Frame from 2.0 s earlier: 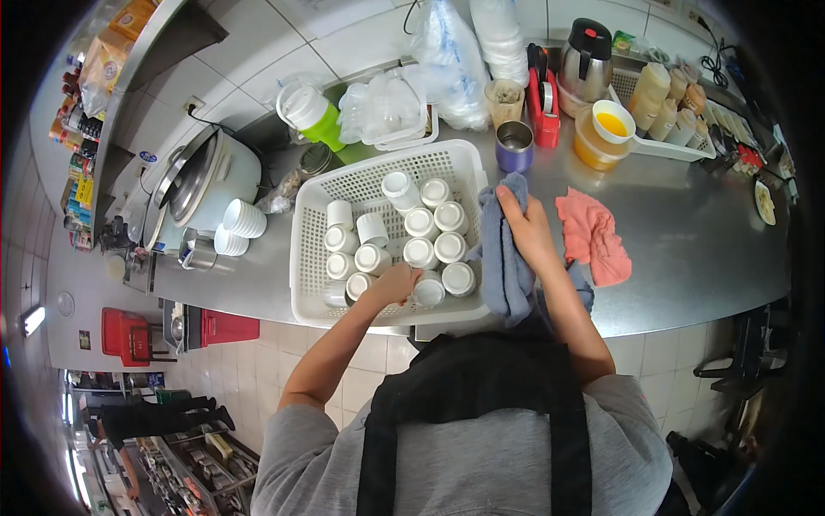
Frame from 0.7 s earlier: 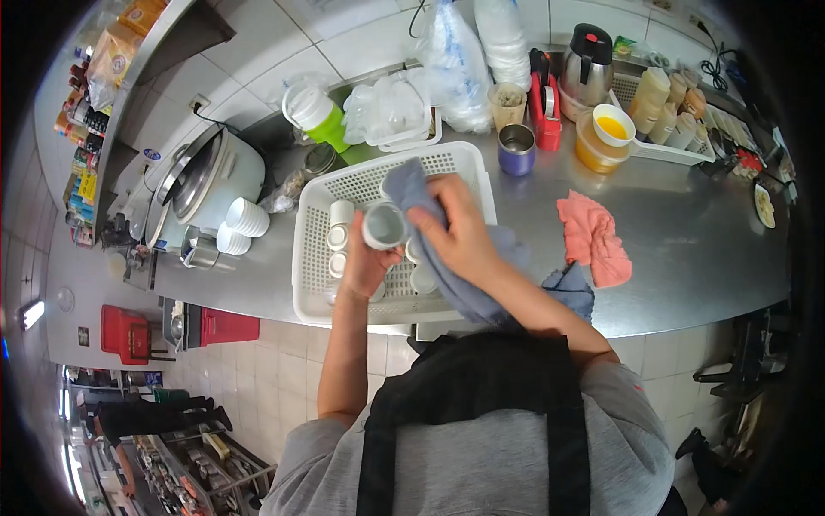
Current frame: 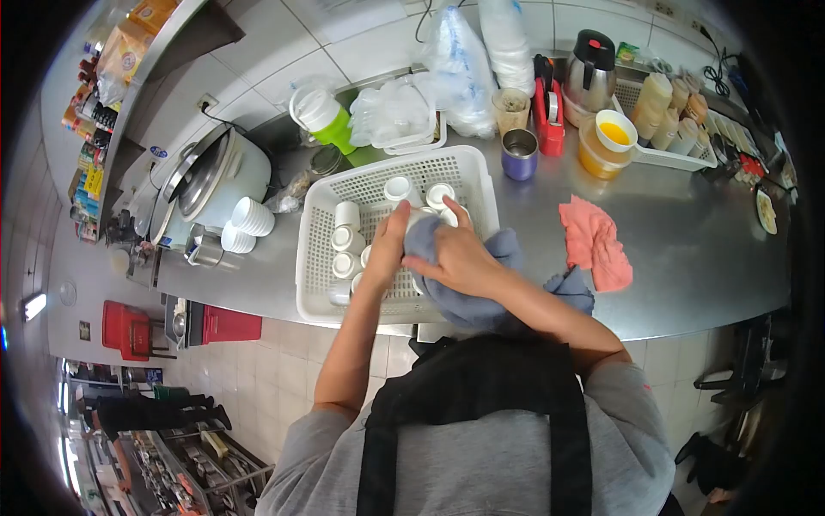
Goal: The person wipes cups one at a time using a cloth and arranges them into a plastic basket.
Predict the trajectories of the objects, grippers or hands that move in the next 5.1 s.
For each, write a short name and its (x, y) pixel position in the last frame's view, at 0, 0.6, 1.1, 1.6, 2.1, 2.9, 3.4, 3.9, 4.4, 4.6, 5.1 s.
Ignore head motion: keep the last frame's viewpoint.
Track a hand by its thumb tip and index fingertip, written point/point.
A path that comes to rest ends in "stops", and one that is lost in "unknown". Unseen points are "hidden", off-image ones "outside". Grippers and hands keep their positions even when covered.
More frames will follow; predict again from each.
blue-grey cloth: (467, 277) (476, 275) (477, 279) (489, 259) (489, 279) (483, 265) (503, 278) (485, 254) (491, 259) (485, 258) (492, 252)
white ceramic cup: (415, 230) (422, 230) (425, 226) (475, 164) (434, 233) (447, 232) (467, 260) (442, 229) (450, 223) (445, 212) (458, 220)
left hand: (402, 202)/(423, 218) (396, 209)/(419, 211) (400, 207)/(420, 204) (480, 277)/(479, 261) (414, 215)/(431, 210) (451, 260)/(441, 206) (455, 273)/(456, 245) (433, 245)/(434, 233) (445, 247)/(440, 240) (457, 240)/(450, 233) (458, 244)/(450, 225)
right hand: (415, 266)/(433, 248) (415, 264)/(426, 244) (427, 260)/(438, 242) (461, 200)/(483, 201) (446, 263)/(448, 247) (468, 214)/(456, 221) (471, 207)/(459, 228) (485, 207)/(469, 225) (475, 191)/(448, 200) (477, 197)/(450, 211) (475, 203)/(482, 191)

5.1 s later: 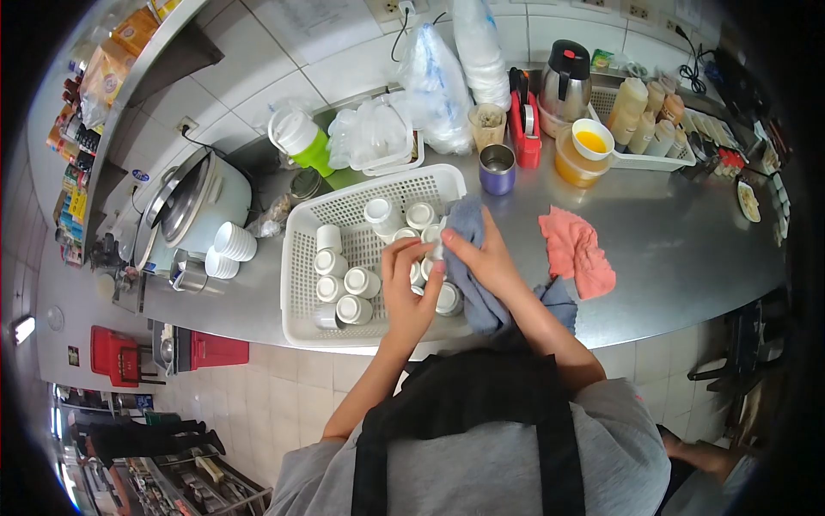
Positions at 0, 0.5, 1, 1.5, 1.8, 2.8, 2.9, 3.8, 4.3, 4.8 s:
blue-grey cloth: (473, 271) (462, 280) (478, 272) (465, 285) (483, 273) (437, 277) (441, 278) (473, 274) (471, 277) (467, 282)
white ceramic cup: (438, 241) (420, 264) (408, 249) (439, 225) (455, 229) (401, 270) (406, 265) (432, 229) (439, 241) (433, 253)
left hand: (439, 265)/(430, 248) (409, 262)/(425, 247) (406, 246)/(404, 226) (434, 255)/(430, 231) (430, 275)/(434, 250) (380, 237)/(424, 230) (378, 236)/(418, 229) (458, 281)/(446, 256) (445, 273)/(427, 229) (446, 277)/(428, 234)
right hand: (454, 225)/(460, 211) (436, 230)/(439, 225) (413, 279)/(433, 232) (435, 224)/(433, 217) (473, 191)/(471, 221) (413, 290)/(408, 254) (414, 278)/(417, 250) (449, 225)/(450, 236) (446, 232)/(447, 230) (429, 252)/(431, 240)

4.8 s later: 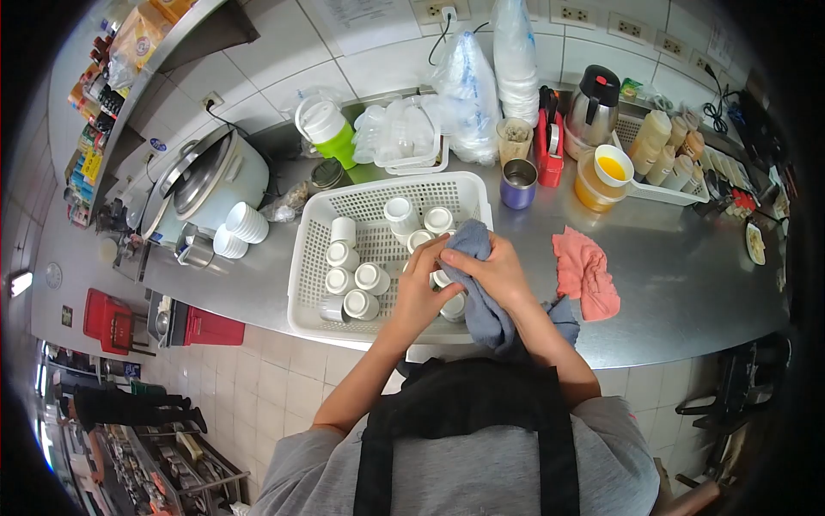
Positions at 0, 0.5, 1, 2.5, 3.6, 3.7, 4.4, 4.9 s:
blue-grey cloth: (482, 290) (482, 291) (480, 291) (468, 299) (520, 275) stops
white ceramic cup: (451, 258) (451, 263) (441, 258) (437, 276) (362, 231) stops
left hand: (462, 282)/(451, 238) (469, 292)/(446, 243) (447, 273)/(433, 250) (417, 256)/(444, 268) (417, 222)/(407, 188) (421, 224)/(414, 193) (410, 240)/(395, 222) (397, 249)/(377, 216)
right hand: (450, 256)/(452, 245) (460, 251)/(458, 245) (458, 279)/(456, 261) (444, 305)/(462, 283) (526, 223)/(520, 228) (517, 225)/(513, 229) (511, 228)/(509, 237) (508, 233)/(509, 233)

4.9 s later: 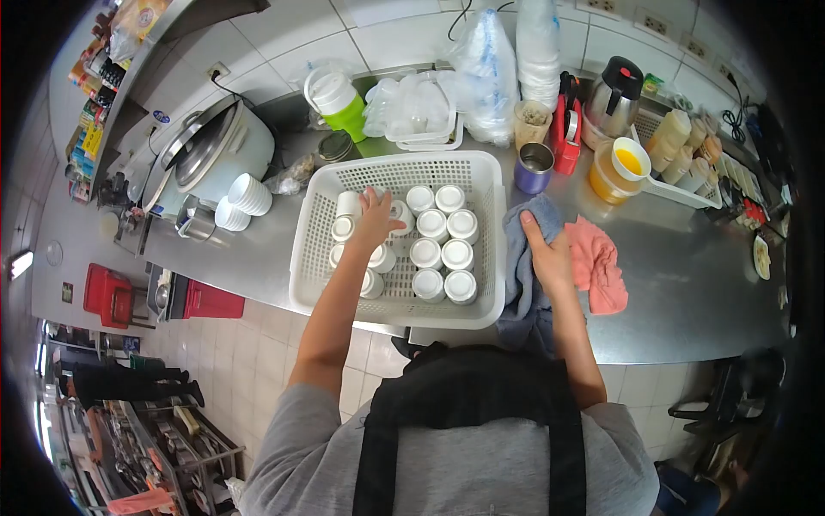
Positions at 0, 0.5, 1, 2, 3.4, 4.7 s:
blue-grey cloth: (528, 264) (533, 269) (495, 242) (481, 281) (492, 278) (479, 257)
white ceramic cup: (382, 258) (382, 258) (391, 227) (446, 242) (457, 258) (450, 247)
left hand: (405, 227)/(386, 191) (392, 245)/(374, 215) (365, 219)/(381, 212) (435, 236)/(436, 211) (430, 221)/(449, 221) (448, 239)/(478, 257)
right hand: (525, 218)/(524, 218) (542, 222)/(539, 222) (490, 227)/(480, 221) (484, 208)/(445, 225) (465, 250)/(461, 233) (467, 221)/(471, 211)

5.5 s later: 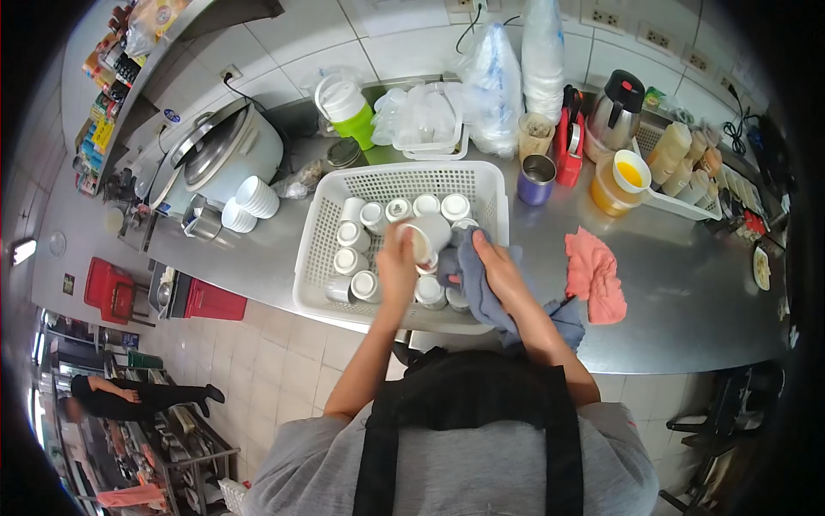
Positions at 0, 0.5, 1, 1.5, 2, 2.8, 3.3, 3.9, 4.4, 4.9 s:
blue-grey cloth: (480, 277) (500, 275) (505, 274) (508, 270) (495, 246) (484, 288) (488, 279) (522, 286) (502, 287) (463, 234)
white ceramic cup: (374, 217) (374, 217) (374, 217) (374, 217) (374, 217) (374, 217) (374, 217) (374, 217) (378, 233) (392, 224)
white ceramic cup: (424, 237) (380, 225) (408, 233) stops
small white ceramic cup: (352, 209) (352, 209) (352, 209) (348, 207) (350, 184) (435, 260) (442, 253) (382, 254) (399, 260) (399, 260)
left hand: (409, 233)/(408, 223) (364, 223)/(370, 213) (423, 240)/(403, 234) (368, 203)/(340, 193) (370, 180)/(354, 177) (434, 223)/(446, 235) (429, 233)/(451, 246) (399, 265)/(380, 238) (376, 244)/(379, 215) (369, 209)/(397, 219)
right hand: (480, 229)/(459, 244) (506, 218)/(481, 231) (511, 223)/(490, 236) (521, 229)/(510, 240) (517, 227)/(497, 240) (429, 278)/(444, 266) (433, 268)/(452, 264) (529, 237)/(527, 239) (489, 255)/(497, 256) (444, 259)/(454, 245)

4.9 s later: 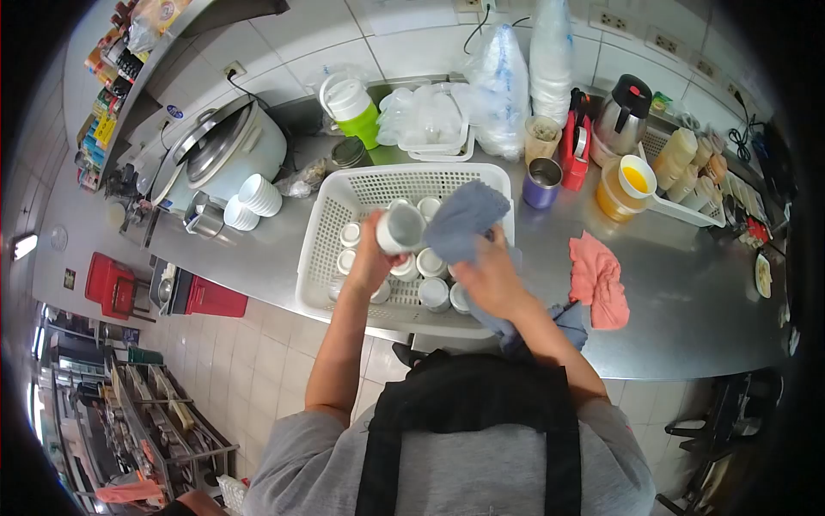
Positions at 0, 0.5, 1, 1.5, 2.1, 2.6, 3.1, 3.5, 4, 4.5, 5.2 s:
blue-grey cloth: (469, 239) (488, 281) (518, 257) (509, 256) (497, 271) (492, 259) (504, 257) (481, 249) (546, 257) (544, 273) (492, 263)
white ceramic cup: (400, 230) (455, 259) (511, 206) (472, 234) (468, 257) (457, 248) (465, 243) (471, 273) (359, 192) (377, 214) (377, 214)
white ceramic cup: (352, 235) (352, 235) (352, 235) (352, 235) (352, 235) (352, 235) (352, 235) (352, 235) (352, 235) (361, 237) (429, 262)
left hand: (374, 211)/(403, 221) (438, 225)/(440, 240) (501, 276)/(499, 250) (427, 209)/(462, 204) (478, 266)/(444, 216) (421, 235)/(457, 217) (483, 266)/(444, 203) (490, 288)/(430, 223) (377, 203)/(349, 186) (373, 241)/(355, 208) (408, 235)/(434, 247)
right hand: (450, 265)/(460, 250) (434, 299)/(464, 277) (527, 203)/(515, 212) (473, 263)/(472, 254) (480, 221)/(462, 227) (474, 229)/(463, 220) (498, 220)/(492, 223) (485, 226)/(478, 217) (597, 221)/(571, 201) (593, 240)/(574, 228) (425, 292)/(442, 271)

